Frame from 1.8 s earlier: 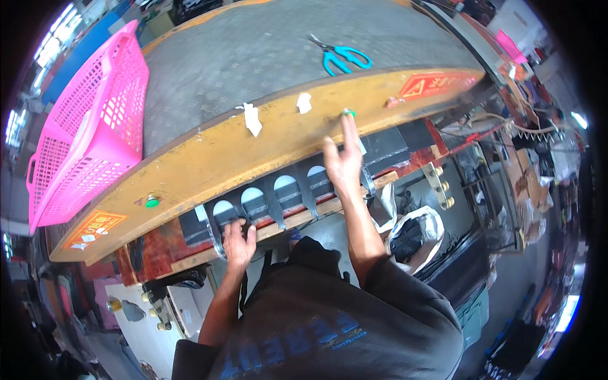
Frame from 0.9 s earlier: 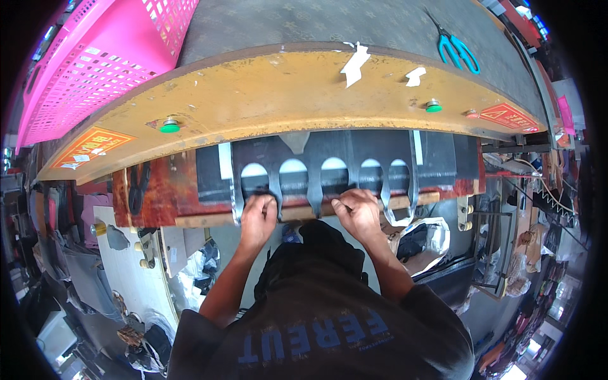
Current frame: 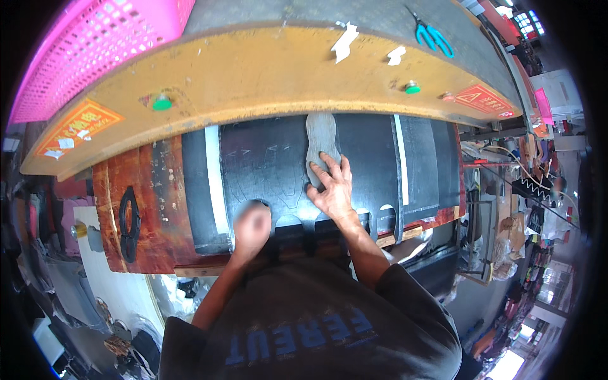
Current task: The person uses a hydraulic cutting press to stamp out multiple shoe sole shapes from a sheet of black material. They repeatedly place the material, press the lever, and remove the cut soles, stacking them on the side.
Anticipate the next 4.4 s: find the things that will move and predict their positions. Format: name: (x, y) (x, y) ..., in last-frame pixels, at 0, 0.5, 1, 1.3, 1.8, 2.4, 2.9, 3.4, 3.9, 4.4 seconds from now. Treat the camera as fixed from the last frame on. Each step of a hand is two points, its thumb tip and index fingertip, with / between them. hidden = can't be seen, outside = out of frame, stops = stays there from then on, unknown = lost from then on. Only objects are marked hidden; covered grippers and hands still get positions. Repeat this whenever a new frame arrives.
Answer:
grey sole-shaped cutting die: (322, 148) (318, 118) (320, 128) (322, 134) (324, 145) (351, 138) (351, 134) (351, 131) (351, 127) (393, 149)
black rubber sheet with cutouts: (295, 173) (298, 131) (312, 129) (314, 128) (305, 167) (310, 159) (297, 129) (314, 128) (309, 150) (312, 170)
red wooden sliding tray with cutting pad: (285, 180) (294, 143) (299, 138) (308, 148) (300, 179) (305, 169) (305, 139) (309, 139) (305, 163) (305, 185)
left hand: (268, 212)/(267, 210) (298, 181)/(293, 173) (297, 157)/(291, 157) (296, 176)/(291, 178) (303, 207)/(300, 212) (305, 201)/(300, 203) (306, 161)/(305, 159) (310, 148)/(306, 146) (318, 192)/(313, 192) (317, 225)/(313, 226)
right hand: (312, 186)/(314, 163) (392, 110)/(415, 95) (327, 156)/(329, 145) (331, 175)/(333, 161) (324, 185)/(326, 159) (343, 170)/(352, 145) (384, 120)/(402, 102) (336, 148)/(340, 147) (346, 147)/(365, 122) (391, 185)/(395, 163)

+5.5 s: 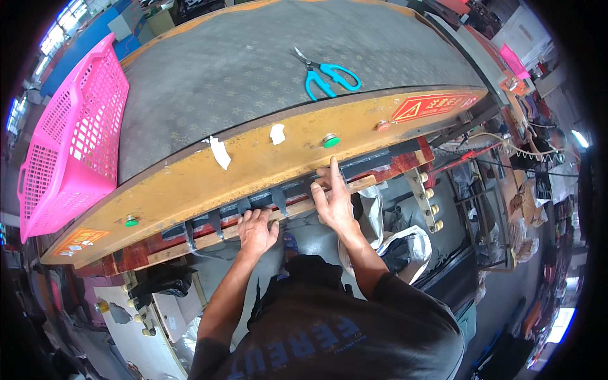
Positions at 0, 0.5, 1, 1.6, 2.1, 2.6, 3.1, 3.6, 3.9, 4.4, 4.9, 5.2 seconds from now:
grey sole-shaped cutting die: hidden hidden hidden (338, 196) (396, 245) (396, 254) stops
black rubber sheet with cutouts: (266, 200) (261, 201) (262, 206) (278, 241) (281, 237) (279, 260) (268, 274) (272, 273) (274, 273) (274, 277) (277, 279) (280, 278)
red wooden sliding tray with cutting pad: (266, 208) (263, 203) (264, 208) (270, 243) stops
bunch of black cut soles: hidden hidden hidden hidden hidden hidden (233, 284) (236, 215) (276, 179) (255, 285) (273, 248) (325, 156)
left hand: (275, 224)/(270, 212) (279, 227)/(271, 211) (288, 243)/(283, 237) (272, 286)/(266, 274) (210, 305)/(221, 309) (226, 311)/(234, 319) (221, 304)/(242, 308) (254, 308)/(253, 315) (263, 310)/(262, 322) (247, 306)/(248, 313) (287, 298)/(289, 302) (287, 293)/(287, 299)
right hand: (315, 177)/(334, 149) (298, 204)/(301, 200) (313, 217)/(316, 215) (334, 216)/(337, 193) (391, 257)/(396, 242) (380, 267)/(384, 260) (262, 305)/(233, 294) (261, 202)/(263, 207) (317, 168)/(311, 168) (279, 309)/(262, 304) (294, 235)/(298, 223) (338, 170)/(339, 166)

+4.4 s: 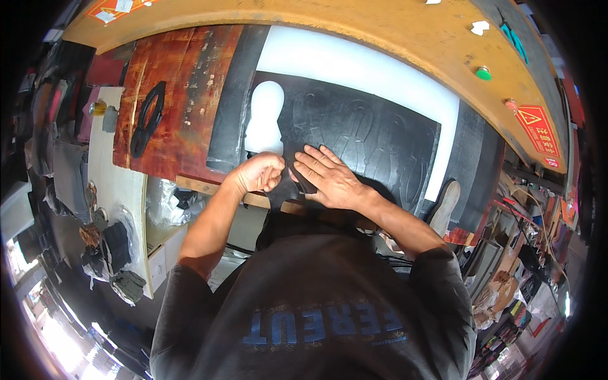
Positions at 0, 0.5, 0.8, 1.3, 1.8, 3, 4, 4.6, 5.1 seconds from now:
black rubber sheet with cutouts: (347, 142) (338, 147) (336, 148) (338, 147) (339, 152) (339, 147) (343, 154) stops
bunch of black cut soles: (306, 142) (397, 104) (485, 78) (351, 149) (403, 155) (497, 148) (352, 129) (351, 130) (389, 161)
left hand: (280, 161)/(275, 170) (329, 177)/(326, 184) (329, 174)/(324, 180) (326, 169)/(319, 177) (361, 181)/(355, 187) (396, 196)/(389, 202) (317, 127)/(316, 118) (334, 143)/(324, 121) (391, 145)/(375, 157)
right hand: (312, 184)/(299, 167) (438, 106)/(434, 103) (491, 96)/(484, 95) (362, 179)/(356, 160) (418, 185)/(415, 167) (510, 164)/(503, 159) (395, 135)/(380, 126) (393, 121)/(382, 119) (424, 165)/(407, 148)

